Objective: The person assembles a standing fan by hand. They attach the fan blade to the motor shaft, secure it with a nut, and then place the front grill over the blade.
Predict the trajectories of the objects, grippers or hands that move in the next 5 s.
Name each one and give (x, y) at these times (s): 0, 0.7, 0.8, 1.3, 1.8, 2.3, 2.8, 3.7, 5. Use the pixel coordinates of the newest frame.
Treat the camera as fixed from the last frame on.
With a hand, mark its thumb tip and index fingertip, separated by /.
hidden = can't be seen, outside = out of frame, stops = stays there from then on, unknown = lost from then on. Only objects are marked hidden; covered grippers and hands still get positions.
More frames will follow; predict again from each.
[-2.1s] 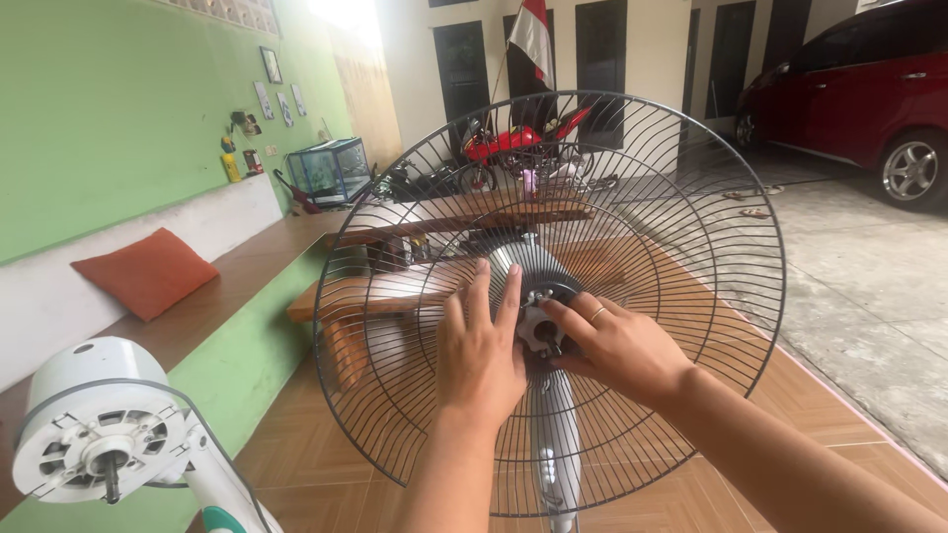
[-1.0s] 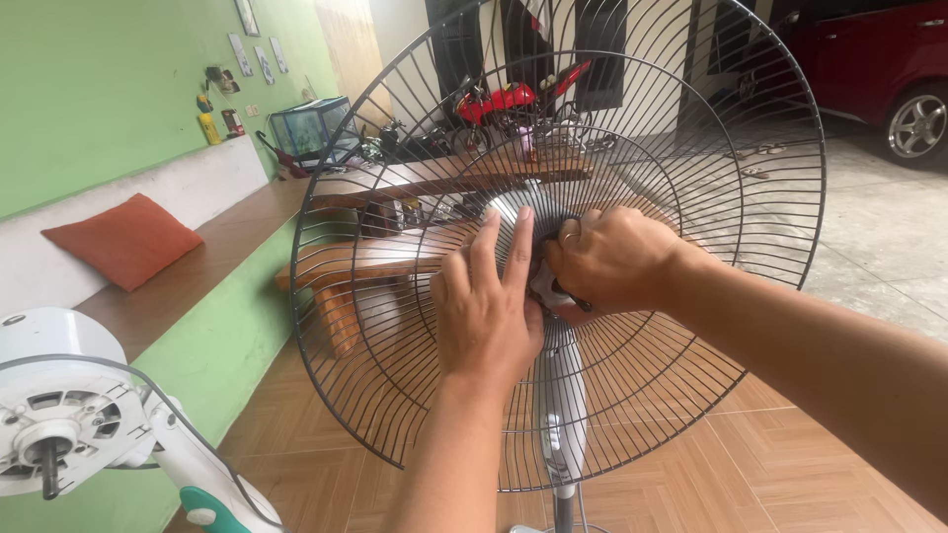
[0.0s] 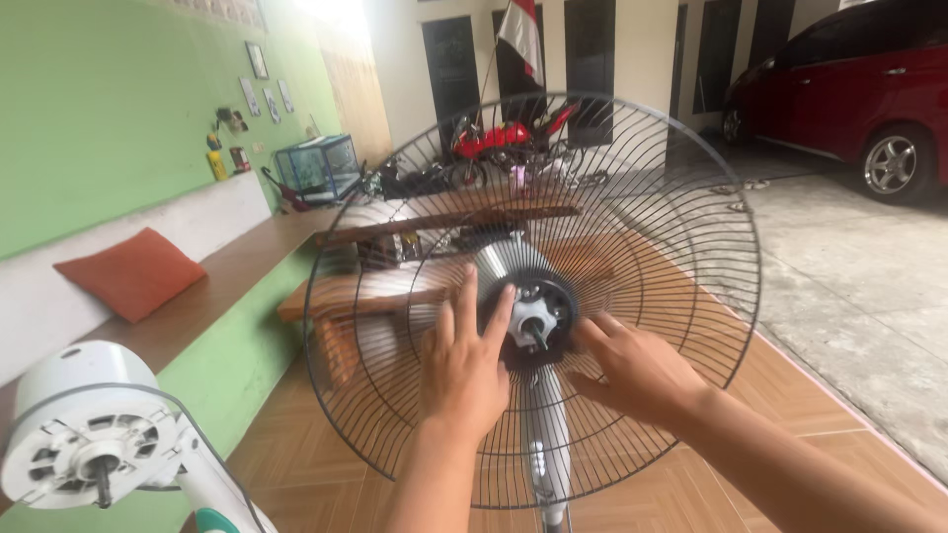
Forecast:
grey star-shaped lock nut: (532, 321) (532, 321) (532, 321) (532, 321) (532, 321) (549, 318) (553, 326) (546, 347) (546, 347)
black wire rear fan grille: (532, 308) (546, 320) (548, 322) (550, 329) (548, 326) (545, 309) (538, 314) (536, 326) (532, 337)
left hand: (494, 367)/(509, 286) (393, 278)/(357, 202) (383, 269)/(361, 212) (406, 293)/(357, 234) (510, 367)/(516, 300) (529, 381)/(531, 305) (530, 391)/(531, 310) (517, 398)/(521, 316) (536, 466)/(544, 470)
right hand: (572, 378)/(580, 333) (680, 216)/(666, 151) (699, 209)/(679, 169) (693, 222)/(693, 173) (573, 315)/(577, 306) (566, 294)/(572, 296) (561, 284)/(571, 299) (655, 379)/(670, 408) (772, 482)/(733, 470)

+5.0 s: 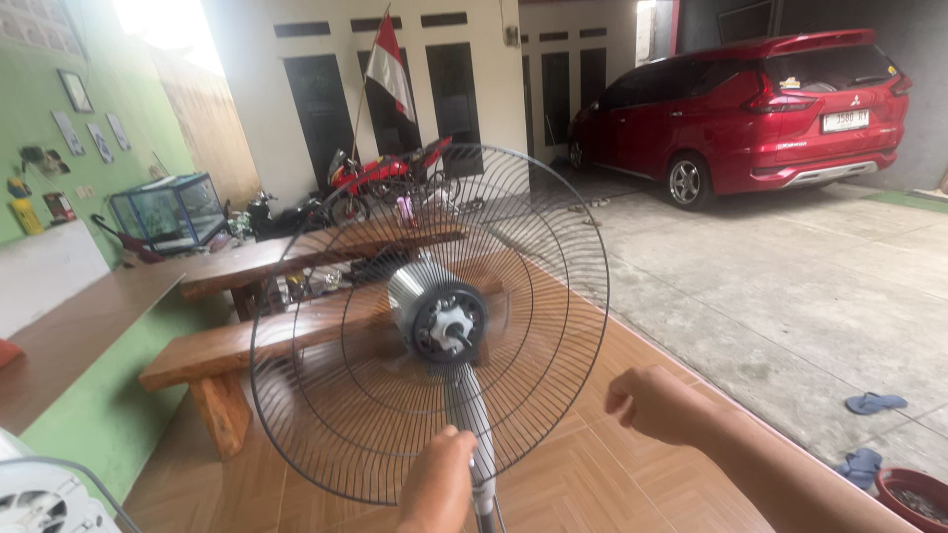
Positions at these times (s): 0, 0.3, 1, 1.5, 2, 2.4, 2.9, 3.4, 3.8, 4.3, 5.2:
left hand: (464, 451)/(471, 453) (542, 445)/(526, 452) (618, 437)/(605, 442) (668, 405)/(676, 401) (728, 432)/(723, 440) (711, 426)/(701, 437) (712, 418)/(718, 409) (862, 470)/(832, 474) outside outside outside
right hand: (641, 415)/(615, 413) (656, 431)/(664, 430) (729, 405)/(757, 411) (776, 387)/(741, 363) (825, 407)/(839, 414) (799, 410)/(808, 411) (811, 406)/(823, 414) outside outside outside outside

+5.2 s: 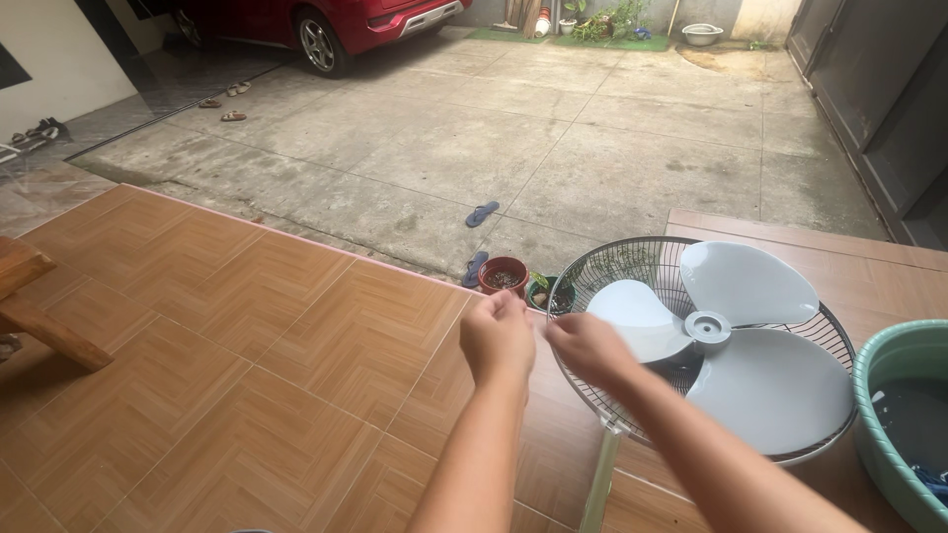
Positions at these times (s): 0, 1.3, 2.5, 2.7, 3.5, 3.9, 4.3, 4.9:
grey three-blade fan propeller: (707, 327) (707, 327) (677, 327) (680, 322) (680, 278) (612, 259) (532, 257) (420, 263)
left hand: (499, 282)/(518, 298) (655, 460)/(642, 445) (655, 450)/(638, 430) (635, 445)/(624, 426) (610, 361)/(580, 343) (563, 331)/(531, 317) (495, 322)/(464, 316) (408, 321)/(381, 330)
right hand: (546, 327)/(551, 334) (756, 373)/(760, 321) (766, 382)/(760, 384) (774, 362)/(770, 372) (769, 302)/(779, 319) (699, 276)/(712, 297) (619, 260)/(633, 274) (517, 257)/(524, 270)

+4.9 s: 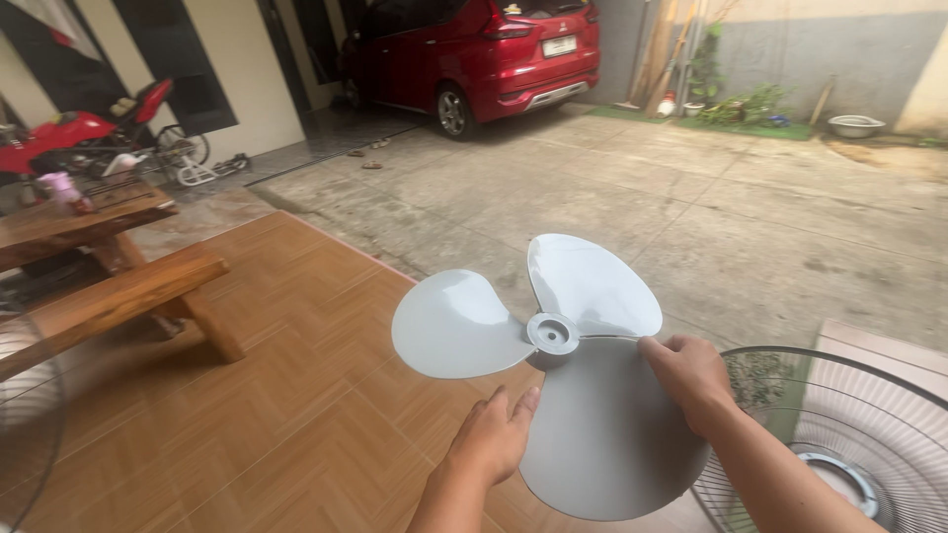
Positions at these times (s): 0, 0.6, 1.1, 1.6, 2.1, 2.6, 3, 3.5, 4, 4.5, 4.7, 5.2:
grey three-blade fan propeller: (552, 335) (464, 353) (406, 367) (367, 370) (401, 486) (380, 523) outside (330, 463) (285, 434) (276, 439) (296, 447) (254, 431)
left hand: (530, 389)/(497, 390) (458, 385)/(432, 397) (389, 379)/(392, 385) (338, 382)/(340, 401) (368, 481)/(354, 424) outside/(338, 509) outside/(322, 518) (255, 488)/(258, 460) (219, 464)/(230, 458) (225, 479)/(225, 457) (264, 470)/(221, 420) (162, 470)/(187, 464)
right hand: (646, 346)/(650, 360) (558, 356)/(561, 376) (505, 369)/(508, 380) (469, 383)/(468, 397) (302, 481)/(281, 416) (311, 353)/(319, 308) (385, 309)/(415, 281) (391, 396)/(382, 361) (279, 425)/(262, 353) outside (164, 461)/(168, 406) (275, 376)/(280, 366)

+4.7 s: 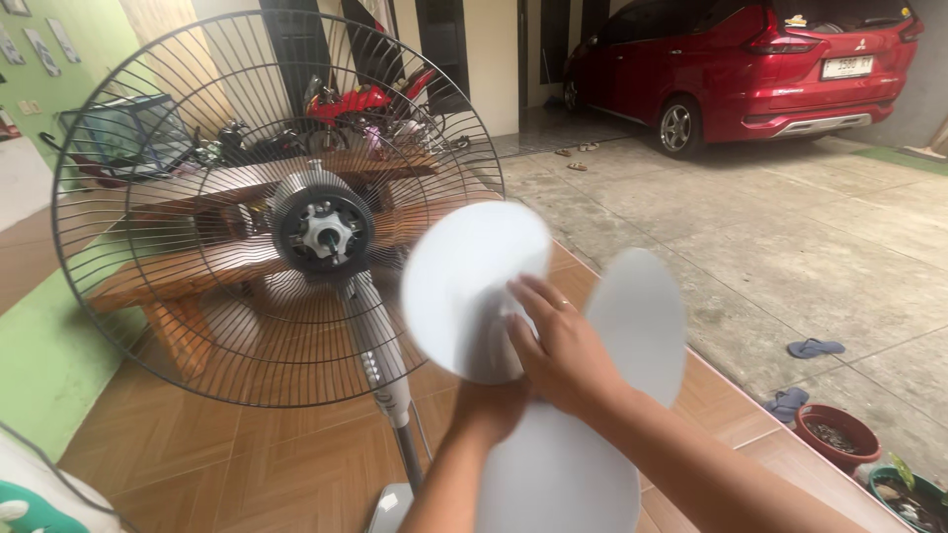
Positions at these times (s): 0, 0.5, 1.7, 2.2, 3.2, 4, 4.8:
grey three-blade fan propeller: (541, 363) (520, 337) (401, 283) (391, 289) (388, 264) (385, 261) (378, 273)
left hand: (536, 364)/(510, 317) (487, 331)/(487, 338) (368, 327)/(360, 317) (351, 336)/(345, 330) (348, 310)/(346, 309) (362, 351)/(343, 357) (285, 128)/(240, 20)
right hand: (513, 319)/(516, 285) (578, 293)/(577, 288) (412, 286)/(421, 294) (397, 289)/(409, 292) (392, 263)/(402, 272) (391, 262)/(403, 265) (388, 275)/(405, 278)

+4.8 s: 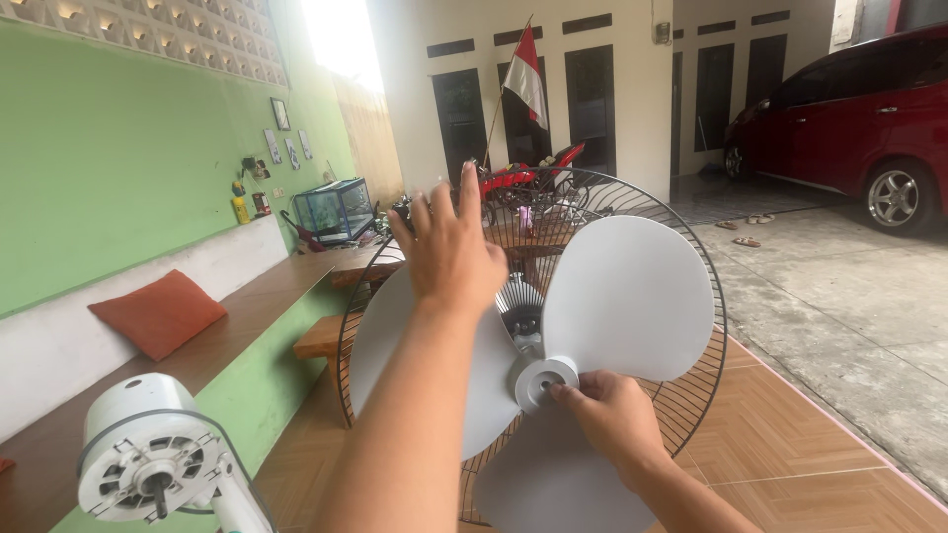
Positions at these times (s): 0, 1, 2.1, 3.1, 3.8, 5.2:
left hand: (482, 248)/(461, 163) (458, 200)/(463, 195) (447, 193)/(447, 191) (467, 196)/(453, 198) (464, 197)/(451, 200) (526, 448)/(511, 439)
right hand: (559, 391)/(573, 392) (559, 391)/(568, 386) (550, 394)/(560, 355) (524, 399)/(580, 362) (527, 398)/(579, 364) (533, 389)/(586, 367)

